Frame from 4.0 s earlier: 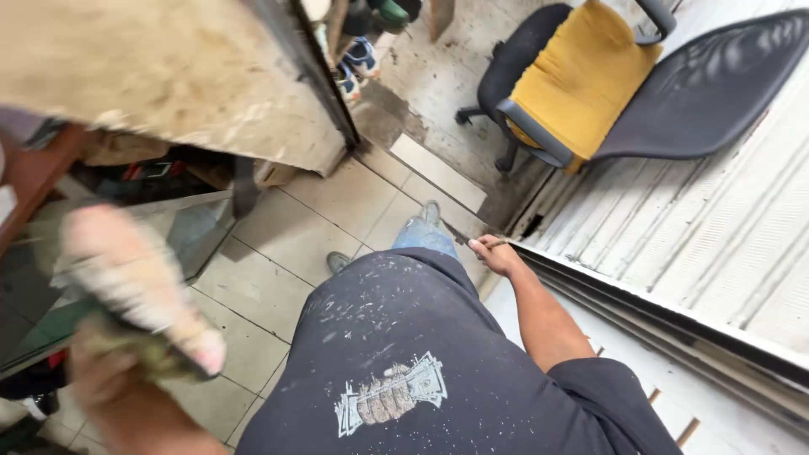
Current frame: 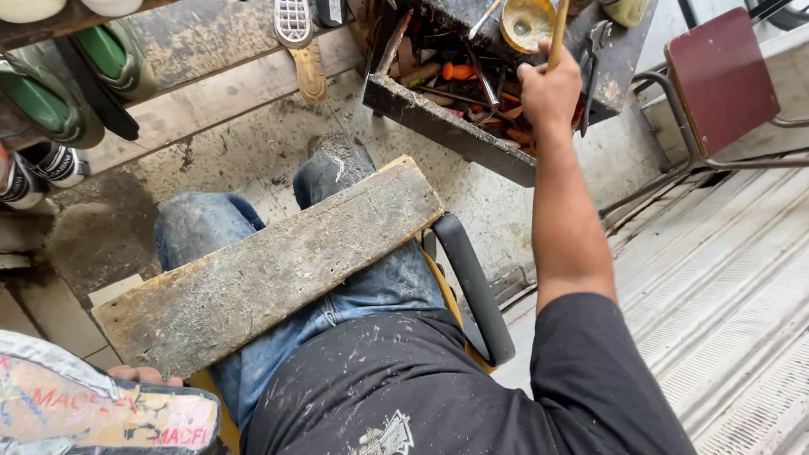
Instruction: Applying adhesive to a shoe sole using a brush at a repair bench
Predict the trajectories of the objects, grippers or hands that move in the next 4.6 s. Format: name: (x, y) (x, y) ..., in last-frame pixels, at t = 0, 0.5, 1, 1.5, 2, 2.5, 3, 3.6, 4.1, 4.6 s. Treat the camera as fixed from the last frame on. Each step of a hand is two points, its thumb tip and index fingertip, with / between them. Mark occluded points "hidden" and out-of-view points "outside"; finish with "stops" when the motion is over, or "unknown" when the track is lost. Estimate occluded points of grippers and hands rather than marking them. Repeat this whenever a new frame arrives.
shoe on a last: (101, 407) (96, 381) (180, 339) (189, 355) (198, 355) (210, 357) (262, 326) (291, 309) (329, 248) (325, 250)
long wooden brush: (557, 35) (514, 86) (369, 200) (482, 170) (410, 141) (439, 123) (446, 124) (425, 116) (471, 138) (502, 133)
round yellow glue dish: (528, 23) (459, 87) (363, 198) stops
left hand: outside/(133, 445) (156, 430)/(134, 359) (246, 342)/(164, 298) (245, 386)/(147, 345) (259, 384)/(157, 349) (266, 387)/(166, 352) (315, 359)/(250, 283) (334, 347)/(283, 264) (343, 246)/(348, 209) (345, 274)/(343, 220)
right hand: (526, 68)/(537, 45) (474, 120)/(477, 112) (402, 229)/(403, 195) (385, 199)/(385, 193) (377, 173)/(384, 169) (381, 183)/(383, 177) (376, 189)/(380, 182) (380, 175)/(380, 171) (383, 194)/(385, 190) (446, 152)/(442, 151)

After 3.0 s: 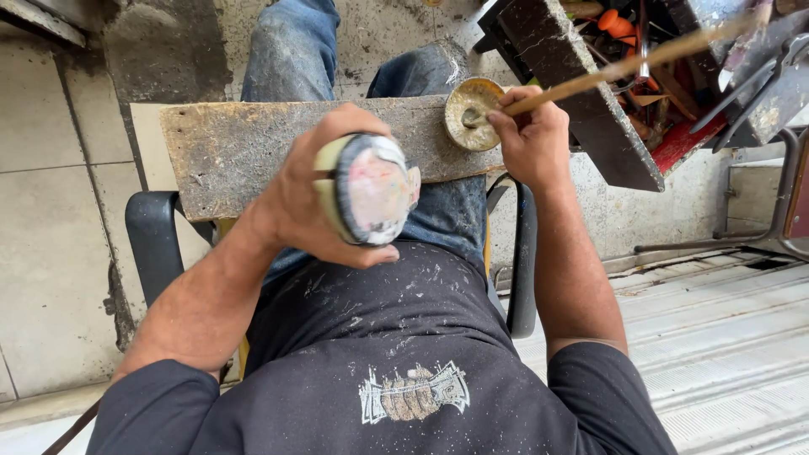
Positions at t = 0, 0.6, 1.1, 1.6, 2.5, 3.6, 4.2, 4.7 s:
shoe on a last: (367, 190) (399, 187) (435, 148) (429, 149) (337, 197) (356, 199) stops
long wooden brush: (613, 71) (594, 52) (633, 98) (654, 111) (514, 192) (504, 268) (526, 163) (481, 215)
left hand: (398, 249)/(382, 135) (419, 246)/(416, 133) (458, 151)/(468, 117) (440, 182)/(458, 127) (373, 259)/(301, 189) (381, 264)/(327, 206) (384, 263)/(321, 207) (373, 253)/(331, 202)
right hand: (492, 113)/(501, 108) (504, 99)/(507, 95) (499, 121)/(505, 117) (580, 107)/(574, 106) (416, 197)/(443, 181) (396, 270)/(427, 256) (436, 164)/(460, 158) (405, 242)/(437, 218)

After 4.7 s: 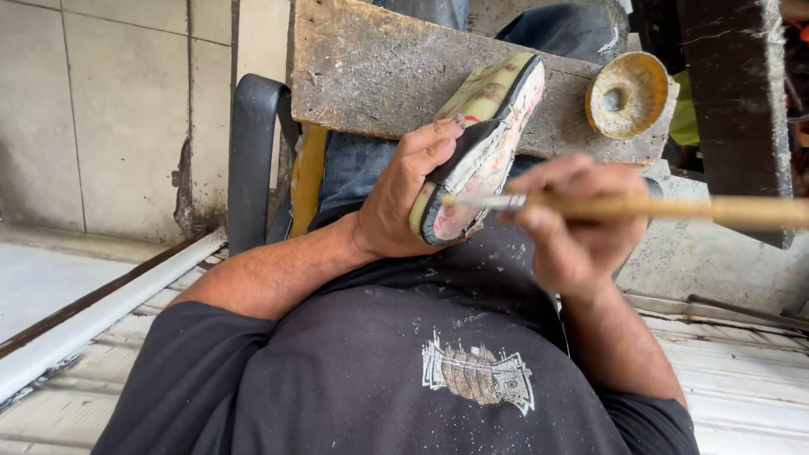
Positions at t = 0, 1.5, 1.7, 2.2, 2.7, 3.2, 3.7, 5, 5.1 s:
shoe on a last: (480, 149) (481, 151) (483, 147) (425, 53) (549, 127) (554, 123) (547, 119) (537, 155) (528, 156)
long wooden brush: (632, 207) (682, 221) (712, 182) outside (739, 64) (690, 54) outside (753, 228) (758, 192)
left hand: (472, 210)/(451, 143) (481, 194)/(451, 143) (481, 217)/(449, 139) (359, 14)/(401, 40) (599, 41)/(610, 85) (597, 45)/(603, 87) (580, 42)/(610, 73) (585, 33)/(590, 120) (579, 32)/(593, 117)
right hand: (528, 209)/(571, 195) (537, 181)/(581, 187) (552, 170)/(593, 176) (654, 90)/(669, 86) (650, 85)/(675, 76) (637, 78)/(654, 74) (727, 82)/(726, 87) (584, 180)/(599, 188) (599, 155)/(644, 154)

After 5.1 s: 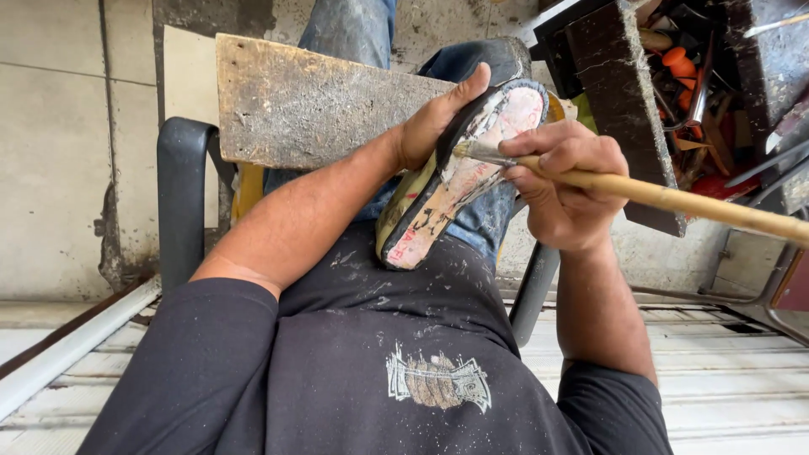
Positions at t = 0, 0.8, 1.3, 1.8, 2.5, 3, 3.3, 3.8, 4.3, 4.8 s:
shoe on a last: (458, 174) (456, 178) (453, 179) (332, 96) (284, 123) (256, 138) (293, 116) (262, 163) (272, 167) (288, 166)
long wooden brush: (638, 192) (672, 160) (659, 145) (447, 150) (418, 210) stops
crusty glue bottle: hidden hidden hidden hidden outside outside (684, 130) (592, 146) (590, 147) (600, 147)
left hand: (485, 65)/(508, 136) (482, 71)/(484, 142) (489, 76)/(494, 142) outside/(393, 9) (257, 116)/(253, 104) (280, 54)/(281, 86) (249, 15)/(353, 54) (214, 69)/(326, 91) (226, 73)/(336, 98) (245, 69)/(350, 97)
right hand: (514, 170)/(549, 167) (543, 137)/(553, 143) (516, 153)/(554, 144) (493, 230)/(487, 208) outside outside (660, 144)/(687, 119) (599, 167)/(594, 133) (600, 173)/(592, 133) (596, 173)/(600, 131)

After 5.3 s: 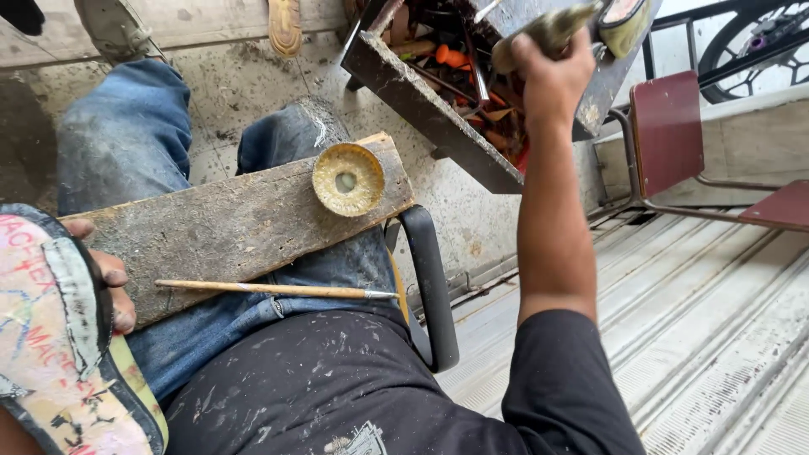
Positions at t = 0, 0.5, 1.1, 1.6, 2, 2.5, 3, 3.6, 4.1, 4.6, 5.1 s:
shoe on a last: (69, 341) (29, 347) outside (27, 355) (81, 328) (106, 328) (111, 320) (214, 299) (216, 309) stops
long wooden brush: (278, 289) (278, 289) (282, 279) (488, 170) (473, 132) (481, 176) (471, 115) (344, 272) (326, 264) (323, 340) (319, 347)
crusty glue bottle: (544, 34) (527, 37) (501, 42) stops
left hand: (39, 250)/(94, 242) outside/(60, 236) outside/(1, 254) outside/(56, 243) outside/(125, 224) outside/(153, 221) outside/(159, 216) (123, 201)/(248, 202) (137, 205)/(238, 228) (126, 210)/(230, 244) (120, 211)/(230, 236)
right hand: (518, 44)/(541, 26) (536, 28)/(600, 19) (361, 290)/(359, 285) (398, 181)/(417, 168) (356, 167)/(362, 163) (368, 176)/(360, 179) (373, 157)/(381, 142) (251, 290)/(253, 269) (226, 273)/(235, 264) (232, 328)/(236, 352) (227, 321)/(238, 340)

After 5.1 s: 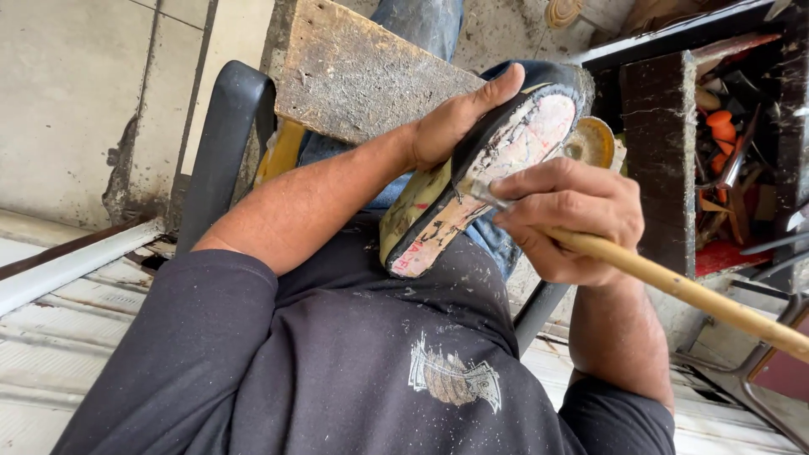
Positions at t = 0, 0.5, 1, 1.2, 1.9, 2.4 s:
shoe on a last: (478, 181) (471, 184) (473, 184) (476, 184) (475, 180) (430, 103)
long wooden brush: (645, 269) (700, 197) (715, 181) (714, 175) (651, 162) (755, 201)
left hand: (515, 66)/(537, 140) (521, 70)/(521, 143) (516, 75)/(527, 150) (513, 75)/(520, 154) (510, 71)/(519, 143) (375, 27)/(446, 18)
right hand: (517, 198)/(514, 217) (571, 135)/(593, 143) (576, 144)/(599, 143) (573, 149)/(597, 145) (527, 176)/(542, 174) (638, 165)/(649, 161)

